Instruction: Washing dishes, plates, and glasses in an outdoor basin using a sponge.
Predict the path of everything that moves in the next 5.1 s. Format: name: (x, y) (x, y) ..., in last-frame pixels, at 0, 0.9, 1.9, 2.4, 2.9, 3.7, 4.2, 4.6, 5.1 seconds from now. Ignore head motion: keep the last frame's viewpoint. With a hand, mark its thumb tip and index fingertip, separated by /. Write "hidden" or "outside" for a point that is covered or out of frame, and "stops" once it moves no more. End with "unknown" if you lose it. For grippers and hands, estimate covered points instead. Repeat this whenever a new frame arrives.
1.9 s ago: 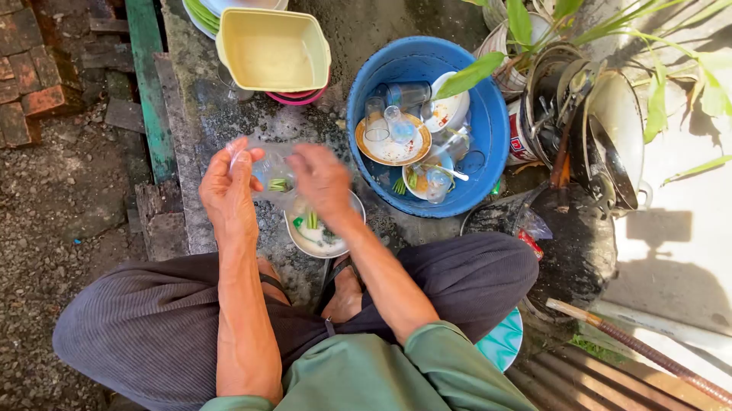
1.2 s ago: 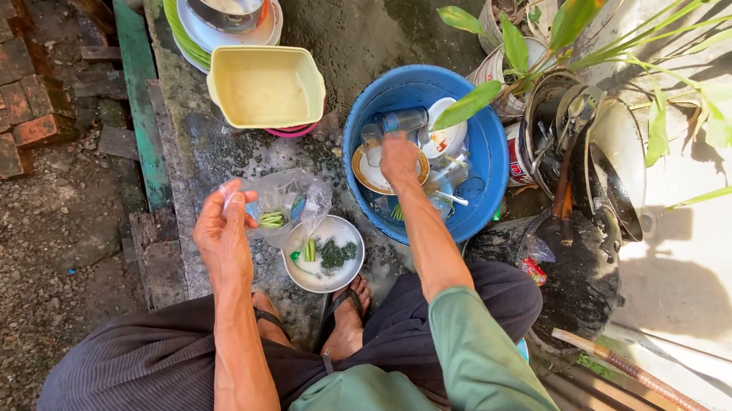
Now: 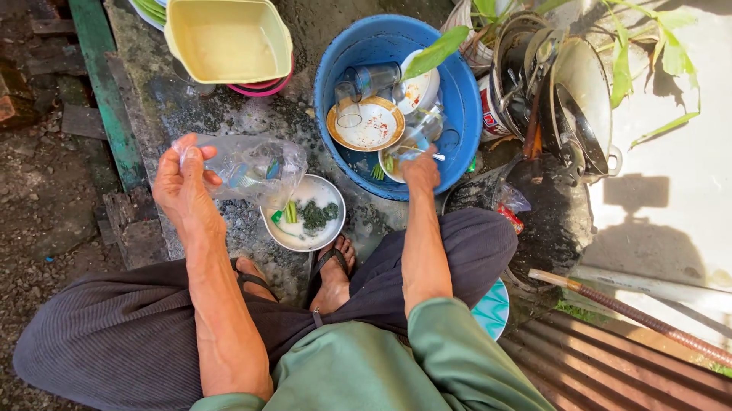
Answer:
clear plastic bag: (254, 168) (234, 179) (260, 143) (246, 139) (544, 153) (525, 234) stops
white plate with orange rim: (365, 123) (365, 123) (365, 123) (365, 123) (365, 123) (365, 123) (359, 117) (355, 118) (297, 176)
crumpled clear plastic scrap: (409, 153) (221, 153) hidden hidden hidden hidden hidden hidden hidden
left hand: (195, 149)/(194, 136) (194, 155)/(194, 138) (196, 150)/(199, 142) (165, 132)/(165, 122) (451, 155)/(459, 121) (408, 229)/(408, 211) (302, 201)/(301, 189) (305, 201)/(303, 190) (270, 194)/(272, 174)
right hand: (403, 160)/(432, 144) (232, 172)/(228, 141) (290, 165)/(318, 151) (311, 125)/(315, 124) outside (574, 205)/(576, 210) (364, 144)/(363, 141) (366, 117)/(370, 106) (313, 223)/(304, 214)

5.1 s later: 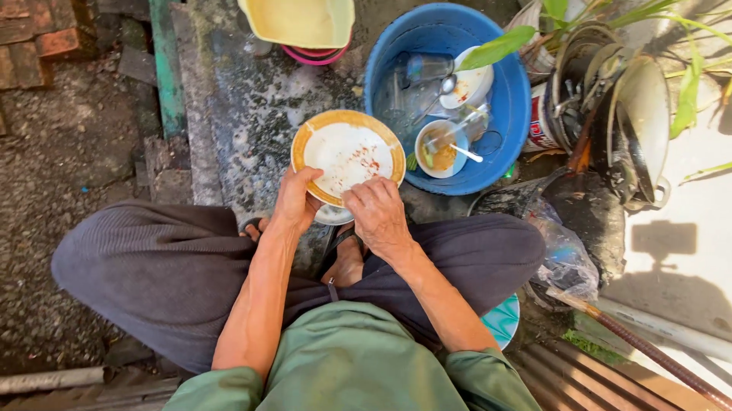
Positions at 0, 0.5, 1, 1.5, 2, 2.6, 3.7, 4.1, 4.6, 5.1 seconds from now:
white plate with orange rim: (348, 156) (265, 140) (305, 155) (315, 161) (315, 168) (277, 152) (320, 171) (326, 183) (328, 177) (323, 177)
dark green scouring pad: (342, 196) (335, 195) (311, 138) (341, 182) (313, 177) (339, 184) (296, 187) (302, 206) (310, 193) (319, 180)
left hand: (316, 169)/(319, 151) (237, 156)/(227, 131) (268, 161)/(274, 142) (266, 163)/(279, 152) (271, 165)/(282, 155) (246, 162)/(238, 135) (271, 167)/(286, 161) (286, 167)/(301, 164) (279, 156)/(290, 153) (270, 154)/(290, 157)
right hand: (354, 205)/(347, 194) (317, 217)/(318, 169) (304, 153)/(318, 126) (297, 186)/(291, 161) (314, 185)/(309, 160) (327, 205)/(333, 174) (295, 211)/(293, 184) (294, 218)/(295, 181) (367, 149)/(363, 143) (306, 189)/(313, 170)

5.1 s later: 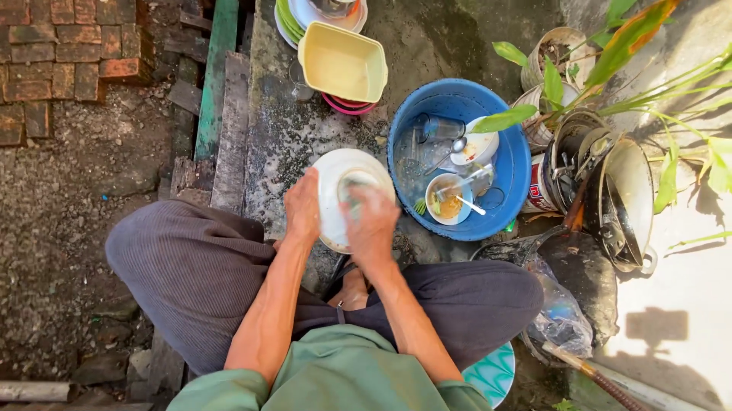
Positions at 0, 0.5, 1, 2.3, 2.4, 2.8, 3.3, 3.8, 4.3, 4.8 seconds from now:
white plate with orange rim: (351, 198) (342, 175) (329, 174) (290, 152) stops
dark green scouring pad: (352, 196) (370, 195) hidden (364, 207) (364, 207) (364, 207) (364, 207) (362, 216) (360, 225) (356, 181)
tall clear drinking glass: (469, 183) (469, 183) (469, 183) (475, 182) (471, 184) (471, 181) (422, 208) (384, 201) (341, 183) (352, 176)
left hand: (311, 169)/(325, 175) (294, 167)/(307, 163) (368, 204)/(355, 199) (359, 192)/(356, 175) (359, 193)/(356, 176) (363, 198)/(363, 182) (413, 238)/(401, 195) (374, 186)/(378, 184) (330, 171)/(318, 156) (343, 177)/(332, 154)
right hand: (341, 203)/(350, 187) (357, 207)/(371, 185) (365, 176)/(363, 168) (480, 180)/(506, 171) (476, 182)/(499, 168) (469, 179)/(475, 180) (439, 202)/(438, 207) (432, 197)/(431, 197) (358, 215)/(359, 203) (346, 209)/(350, 181)

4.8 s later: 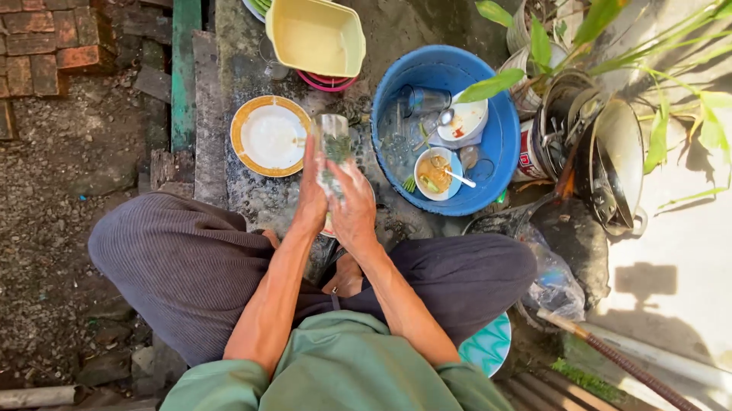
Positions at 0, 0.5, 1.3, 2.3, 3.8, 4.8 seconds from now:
dark green scouring pad: (336, 158) (378, 152) (308, 179) (311, 190) (372, 163) (321, 190)
tall clear drinking glass: (332, 152) (350, 178) (309, 179) (291, 186) (320, 182) (318, 156)
left hand: (324, 155)/(310, 134) (326, 164)/(332, 169) (287, 156)/(284, 158) (292, 149)/(278, 152) (333, 221)/(310, 191) (310, 170)/(315, 158)
right hand: (330, 188)/(331, 159) (369, 166)/(381, 146) (316, 212)/(327, 186) (305, 221)/(311, 185) (398, 148)/(404, 156) (314, 179)/(318, 159)

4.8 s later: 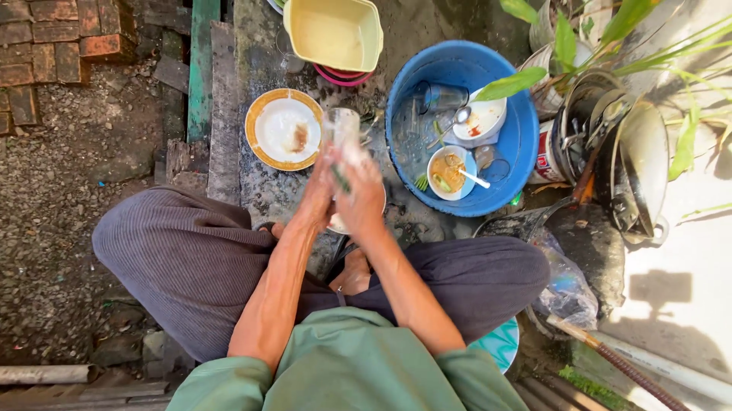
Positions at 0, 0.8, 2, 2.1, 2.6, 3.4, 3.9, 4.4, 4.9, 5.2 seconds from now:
dark green scouring pad: (341, 177) (400, 144) (333, 180) (331, 189) (339, 194) (373, 176) (405, 154) (361, 183) (393, 145) (394, 152)
tall clear drinking glass: (342, 143) (368, 165) (327, 166) (331, 174) (333, 181) (353, 179) (361, 178) (357, 171) (360, 157) (366, 166)
left hand: (331, 156)/(336, 144) (346, 159)/(351, 164) (282, 123)/(276, 127) (287, 123)/(283, 128) (301, 130)/(308, 128) (323, 154)/(330, 171) (371, 210)/(358, 175) (366, 196)/(345, 156) (364, 200)/(344, 143) (349, 197)/(356, 141)
right hand: (334, 165)/(340, 145) (389, 154)/(387, 138) (313, 192)/(326, 162) (309, 198)/(314, 168) (321, 213)/(323, 177) (356, 191)/(359, 170) (436, 141)/(425, 131) (354, 176)/(355, 159) (390, 139)/(393, 134) (381, 166)/(384, 146)

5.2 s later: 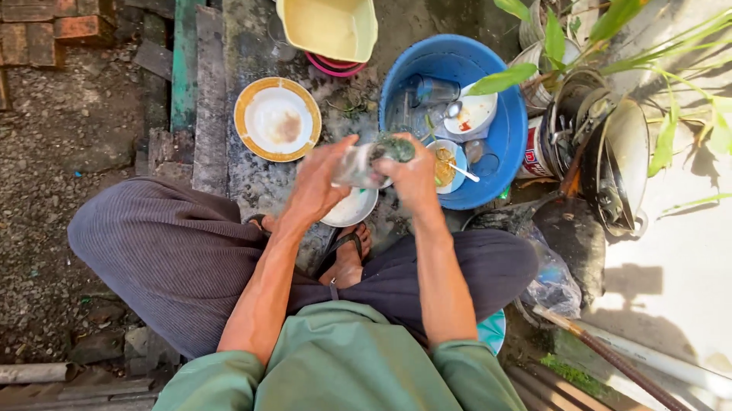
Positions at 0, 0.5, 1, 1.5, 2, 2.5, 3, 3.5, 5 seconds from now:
dark green scouring pad: (392, 151) (355, 184) (358, 190) (397, 175) (417, 158) (425, 1) (407, 7) hidden (333, 174)
tall clear drinking glass: (361, 164) (327, 182) (332, 175) (359, 173) (368, 154) (417, 15) (392, 32) stops
clear drinking glass: (403, 110) (403, 110) (403, 110) (403, 110) (403, 110) (405, 114) (406, 117) (408, 120) (311, 161)
left hand: (345, 195)/(354, 138) (326, 145)/(315, 131) (309, 136)/(292, 135) (326, 145)/(324, 159) (316, 132)/(337, 136) (341, 143)/(334, 134) (343, 151)/(335, 144) (356, 151)/(349, 144) (291, 138)/(289, 136)
right hand: (379, 164)/(382, 145) (350, 192)/(353, 166) (334, 202)/(337, 177) (373, 187)/(375, 167) (382, 166)/(391, 150) (412, 6)/outside (390, 7)/(404, 3) (416, 130)/(424, 113) (323, 185)/(342, 163)

